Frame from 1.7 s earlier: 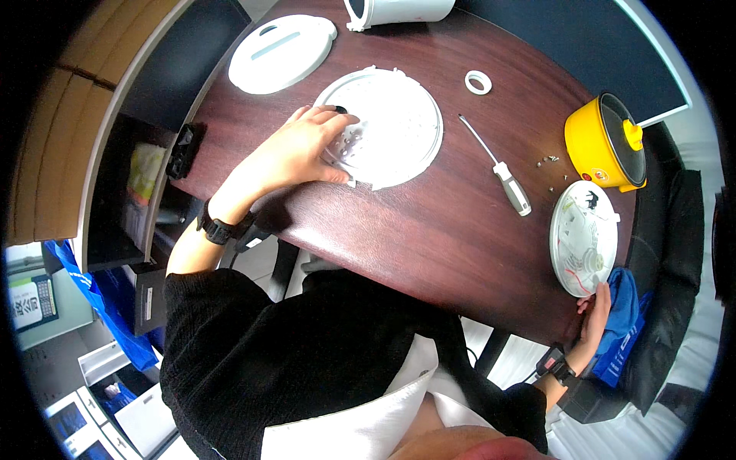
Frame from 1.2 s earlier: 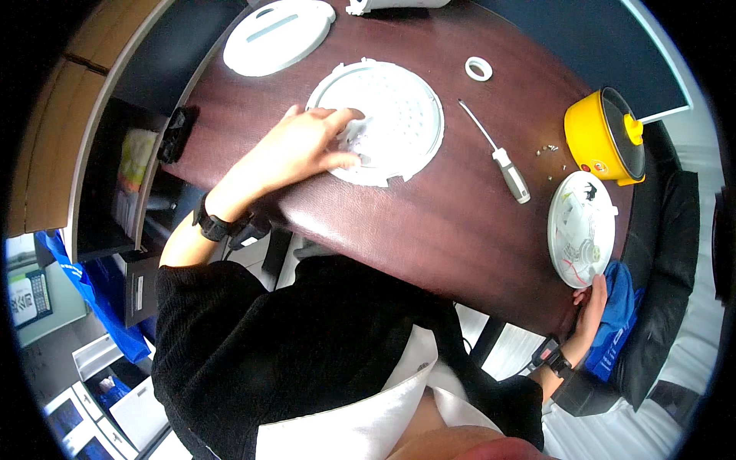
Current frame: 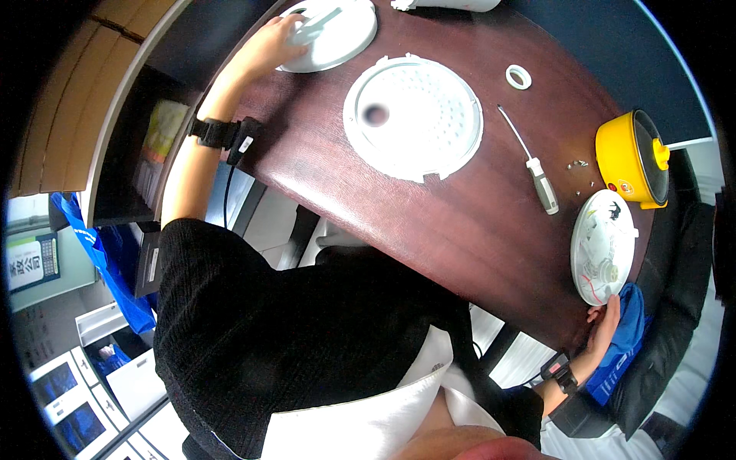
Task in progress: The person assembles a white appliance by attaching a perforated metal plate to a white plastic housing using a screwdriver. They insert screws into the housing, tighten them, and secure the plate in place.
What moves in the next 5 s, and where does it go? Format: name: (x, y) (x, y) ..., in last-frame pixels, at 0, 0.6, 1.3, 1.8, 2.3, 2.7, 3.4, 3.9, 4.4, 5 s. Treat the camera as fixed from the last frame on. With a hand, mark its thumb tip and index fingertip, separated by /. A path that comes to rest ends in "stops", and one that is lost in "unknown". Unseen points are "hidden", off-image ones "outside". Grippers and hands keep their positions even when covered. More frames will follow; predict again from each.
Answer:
round perforated metal plate: (413, 118) (413, 118) (413, 118) (413, 118) (413, 118) (427, 63) (375, 22) stops
white plastic lid housing: (325, 32) (324, 29) (319, 31) (389, 92) (342, 29) (361, 54) (436, 46) (443, 80) (432, 81) (428, 89)
left hand: (302, 45)/(303, 17) (330, 72)/(334, 47) (292, 24)/(280, 10) (340, 62)/(343, 41) (315, 92)/(316, 77) (317, 113)/(328, 100) (454, 36)/(471, 36) (447, 65)/(463, 68) (416, 90)/(424, 85) (439, 79)/(448, 75)
right hand: (612, 296)/(604, 297) (613, 297)/(603, 300) (613, 302)/(609, 297) (626, 290)/(629, 283) (491, 251)/(511, 229) (404, 130)/(418, 126) (538, 186)/(558, 175) (529, 221)/(547, 210) (545, 267)/(553, 267) (560, 252)/(567, 254)

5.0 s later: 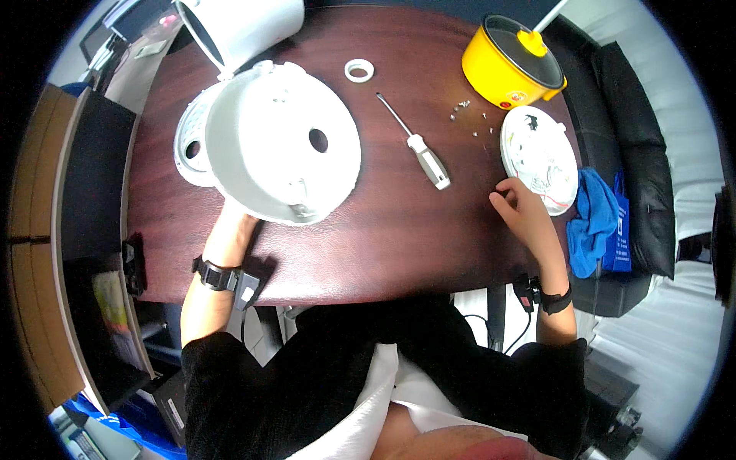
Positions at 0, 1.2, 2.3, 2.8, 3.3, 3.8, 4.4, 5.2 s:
white plastic lid housing: (283, 144) (294, 150) (335, 146) stops
left hand: (288, 126)/(297, 113) (246, 151)/(248, 137) (484, 123)/(467, 87) (465, 111)/(465, 105) (466, 126)/(465, 102) (472, 115)/(461, 93) (459, 123)/(459, 111) (455, 123)/(455, 118)
right hand: (494, 197)/(503, 193) (518, 127)/(522, 123) (588, 246)/(593, 238) (592, 246)/(592, 239) (596, 242)/(591, 236) (591, 249)/(585, 245) (593, 251)/(586, 247) (613, 119)/(609, 115)

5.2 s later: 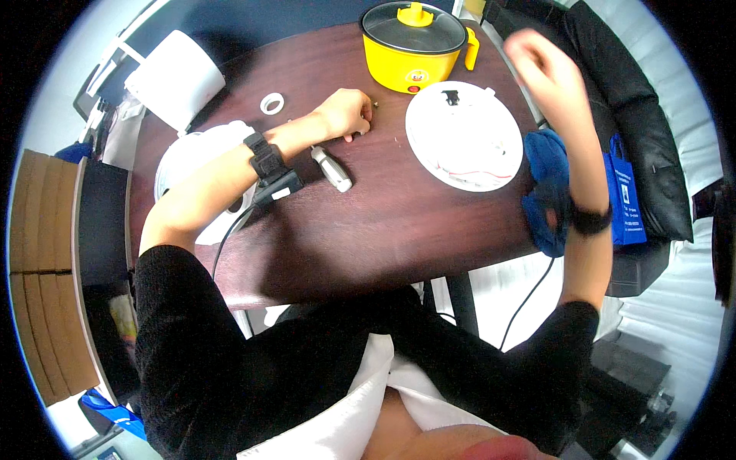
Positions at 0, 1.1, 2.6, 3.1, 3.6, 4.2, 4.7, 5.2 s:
glass pot lid with yellow knob: (414, 25) outside (494, 28) (499, 34) (506, 33) (514, 36) (500, 29) (486, 19)
left hand: (363, 127)/(365, 121) (409, 21)/(408, 27) (361, 133)/(352, 126) (361, 118)/(351, 115) (366, 91)/(358, 85) (396, 29)/(385, 25) (375, 105)/(374, 99) (401, 27)/(404, 24)
right hand: (509, 54)/(507, 52) outside outside/(491, 3) (505, 6)/(499, 9) (515, 13)/(511, 16) (525, 15)/(518, 16) (513, 8)/(505, 10) outside

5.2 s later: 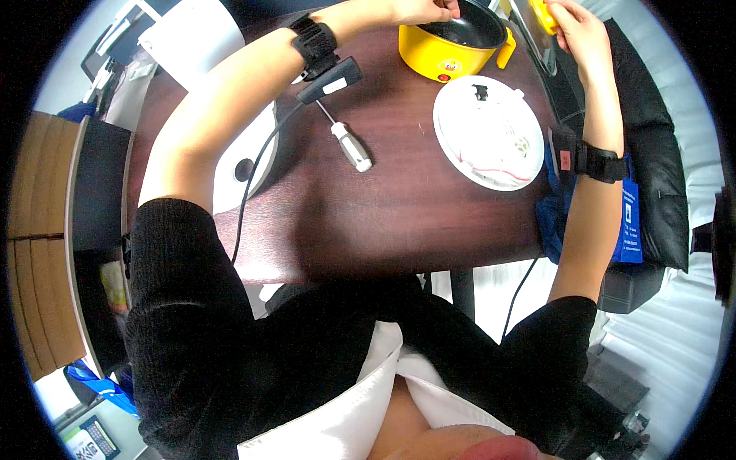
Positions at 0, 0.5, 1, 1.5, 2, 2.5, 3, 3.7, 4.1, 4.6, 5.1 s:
white plastic lid housing: (235, 159) (235, 159) (235, 159) (232, 152) (232, 153) (231, 153) (230, 155) (221, 137) (220, 133) (219, 134) (214, 146)
screwdriver with white and grey handle: (339, 131) (339, 131) (339, 131) (339, 131) (339, 131) (339, 131) (339, 131) (351, 123) (295, 134) (297, 128) (285, 104)
glass pot lid with yellow knob: (536, 25) (457, 14) (449, 17) (459, 17) (453, 15) (454, 15) (454, 16) (379, 14) stops
left hand: (448, 14)/(450, 12) (197, 104)/(202, 93) (165, 161)/(168, 152) (189, 147)/(187, 145) (190, 142)/(188, 135) (192, 145)/(201, 136) (191, 147)/(204, 141) (186, 146)/(197, 126) (192, 162)/(188, 122) (192, 163)/(187, 120) (185, 172)/(189, 120)
right hand: (551, 5)/(543, 5) outside outside (463, 2)/outside (462, 1)/outside (466, 1)/outside (466, 1)/outside (351, 136)/(368, 135) (302, 137)/(313, 151) (304, 131)/(317, 145) (292, 111)/(319, 106)

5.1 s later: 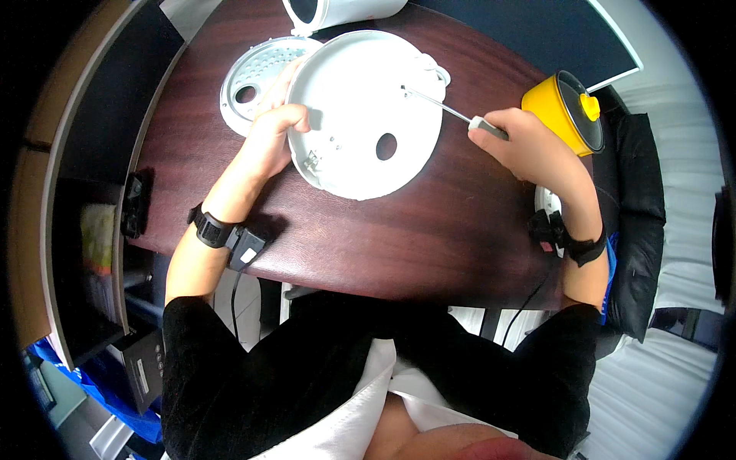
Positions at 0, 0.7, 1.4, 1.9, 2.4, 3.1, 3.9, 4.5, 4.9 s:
white plastic lid housing: (366, 114) (358, 108) (352, 100) (353, 99) (344, 92) (349, 90) stops
screwdriver with white and grey handle: (477, 124) (471, 106) (470, 95) (447, 119) (463, 63) (474, 72) (451, 98) (455, 91) (488, 86)
left hand: (305, 126)/(322, 59) (304, 113)/(316, 74) (296, 113)/(299, 58) (294, 117)/(296, 67) (290, 108)/(293, 50) (295, 116)/(292, 53) (301, 119)/(290, 52) (300, 121)/(293, 49) (300, 106)/(289, 49)
right hand: (476, 133)/(493, 142) (469, 115)/(484, 120) (474, 107)/(482, 94) (447, 119)/(445, 146) (464, 73)/(464, 57) (469, 82)/(479, 66) (449, 77)/(439, 119) (448, 89)/(458, 120) (463, 88)/(474, 93)

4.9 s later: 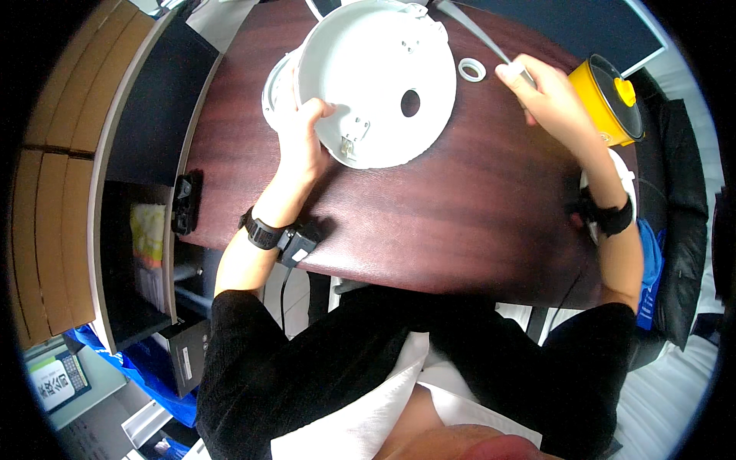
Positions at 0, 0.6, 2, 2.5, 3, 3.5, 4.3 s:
white plastic lid housing: (376, 84) (448, 139) (418, 102) (412, 99) (412, 101) (415, 100) (408, 102)
screwdriver with white and grey handle: (515, 70) (521, 86) (493, 61) (481, 104) (538, 161) (515, 165) (515, 165)
left hand: (330, 106)/(314, 53) (380, 104)/(397, 100) (360, 105)/(377, 88) (358, 100)/(373, 93) (359, 93)/(368, 96) stops
right hand: (493, 75)/(506, 80) (502, 97)/(499, 95) (508, 75)/(500, 52) (492, 116)/(496, 105) (534, 160)/(549, 164) (411, 75)/(421, 68) (400, 69)/(397, 53)

